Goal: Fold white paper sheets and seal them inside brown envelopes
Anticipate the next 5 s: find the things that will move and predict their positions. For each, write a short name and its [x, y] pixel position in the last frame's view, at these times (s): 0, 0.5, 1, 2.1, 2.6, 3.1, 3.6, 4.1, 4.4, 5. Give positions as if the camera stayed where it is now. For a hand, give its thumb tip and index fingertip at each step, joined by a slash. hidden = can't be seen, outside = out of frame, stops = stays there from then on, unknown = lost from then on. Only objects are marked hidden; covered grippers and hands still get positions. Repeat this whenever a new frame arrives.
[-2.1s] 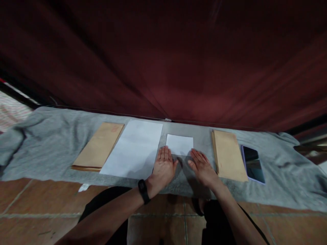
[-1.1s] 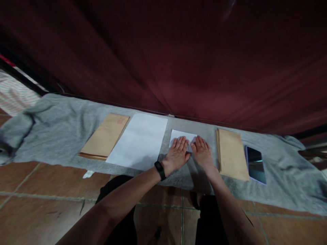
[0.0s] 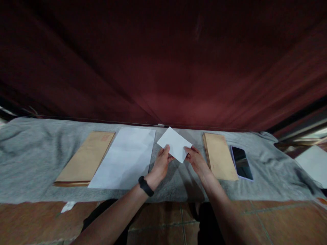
small folded white paper: [174, 144] [175, 153] stops
left hand: [169, 145]/[173, 145] [163, 156]/[163, 149] [161, 154]/[162, 146] [182, 171]/[176, 154] [178, 179]/[171, 158] [175, 167]/[172, 153] [177, 162]/[173, 149] [170, 160]/[170, 149] [172, 160]/[170, 148] [173, 158]/[170, 146]
right hand: [185, 148]/[183, 147] [185, 151]/[184, 153] [182, 151]/[181, 143] [177, 166]/[172, 153] [176, 178]/[175, 164] [185, 173]/[183, 163] [187, 165]/[182, 162] [171, 160]/[170, 150] [175, 158]/[176, 148] [187, 160]/[188, 149]

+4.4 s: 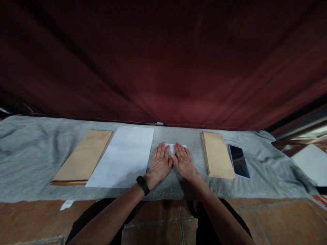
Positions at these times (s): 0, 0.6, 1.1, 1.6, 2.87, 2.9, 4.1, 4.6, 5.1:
left hand: [170, 159]/[169, 147] [172, 157]/[168, 145] [186, 169]/[189, 160] [184, 157]/[184, 146] [175, 179]/[167, 162] [175, 179]/[167, 162] [185, 178]/[184, 163] [176, 173]/[171, 155] [174, 164]/[176, 151]
right hand: [173, 157]/[174, 147] [185, 159]/[186, 148] [189, 162]/[191, 148] [189, 162]/[191, 148] [162, 158]/[160, 150] [163, 157]/[160, 149] [186, 164]/[183, 151] [189, 163]/[186, 151] [171, 163]/[172, 151]

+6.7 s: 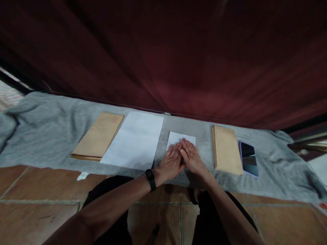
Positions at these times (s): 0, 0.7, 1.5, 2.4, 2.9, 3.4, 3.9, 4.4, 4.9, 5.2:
left hand: [187, 165]/[185, 148] [181, 154]/[176, 140] [176, 144]/[175, 133] [171, 141]/[172, 131] [173, 138]/[169, 127] [171, 139]/[171, 127] [172, 139]/[174, 131] [177, 163]/[180, 153] stops
right hand: [181, 152]/[181, 141] [189, 149]/[192, 140] [184, 148]/[187, 137] [195, 145]/[194, 142] [198, 138]/[198, 142] [197, 140]/[199, 134] [178, 148]/[173, 143] [174, 147]/[168, 145] [174, 142]/[173, 134] [174, 151]/[172, 143]

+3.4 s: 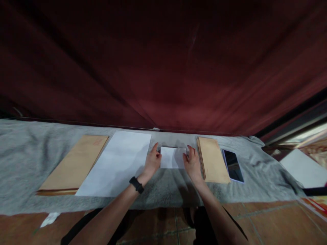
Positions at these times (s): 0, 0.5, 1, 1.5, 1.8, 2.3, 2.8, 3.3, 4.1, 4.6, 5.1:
left hand: [160, 156]/[159, 143] [160, 156]/[161, 147] [168, 182]/[170, 170] [169, 181]/[169, 169] [167, 182]/[170, 168] [167, 178]/[166, 167] [178, 181]/[181, 169] [182, 171]/[187, 163] [173, 158]/[169, 148] [169, 182]/[174, 167] [171, 183]/[164, 166]
right hand: [185, 154]/[186, 147] [166, 164]/[161, 160] [162, 165]/[157, 163] [162, 159]/[161, 151] [163, 169]/[161, 160] [177, 177]/[179, 163] [181, 180]/[181, 167] [181, 182]/[182, 168] [183, 183]/[184, 169] [172, 183]/[172, 168] [178, 182]/[181, 169]

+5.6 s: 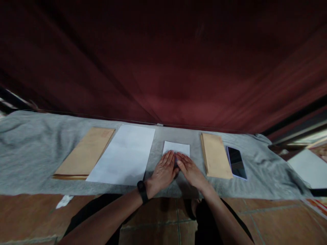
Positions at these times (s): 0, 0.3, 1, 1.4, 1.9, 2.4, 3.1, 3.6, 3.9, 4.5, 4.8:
left hand: [177, 169]/[176, 156] [178, 173]/[176, 157] [181, 182]/[178, 165] [181, 182]/[177, 167] [177, 176]/[178, 164] [177, 174]/[174, 159] [182, 175]/[181, 161] [181, 173]/[178, 158] [175, 167]/[172, 154] [165, 164]/[175, 155] [166, 160]/[172, 156]
right hand: [178, 163]/[175, 155] [175, 159]/[175, 151] [166, 159]/[163, 153] [168, 152]/[166, 146] [172, 154]/[173, 146] [180, 158]/[184, 148] [185, 161]/[189, 150] [187, 161]/[190, 150] [188, 160]/[190, 151] [185, 160]/[184, 150] [182, 161]/[178, 154]

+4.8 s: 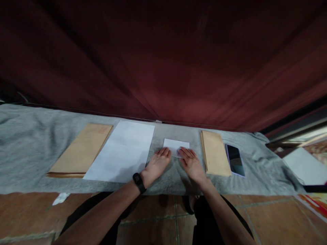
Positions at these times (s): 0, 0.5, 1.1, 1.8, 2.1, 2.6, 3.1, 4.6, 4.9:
small folded white paper: [176, 149] [183, 153] [178, 156] stops
left hand: [165, 158]/[172, 154] [170, 146]/[168, 150] [165, 149]/[167, 150] [163, 149]/[165, 145] [180, 162]/[175, 149] [177, 166]/[172, 150] [172, 164]/[174, 155] stops
right hand: [181, 159]/[178, 151] [192, 147]/[191, 148] [189, 149]/[189, 142] [172, 160]/[172, 150] [175, 162]/[172, 151] [180, 158]/[182, 148] [186, 152]/[184, 146] [187, 158]/[187, 150] [184, 155]/[183, 148]

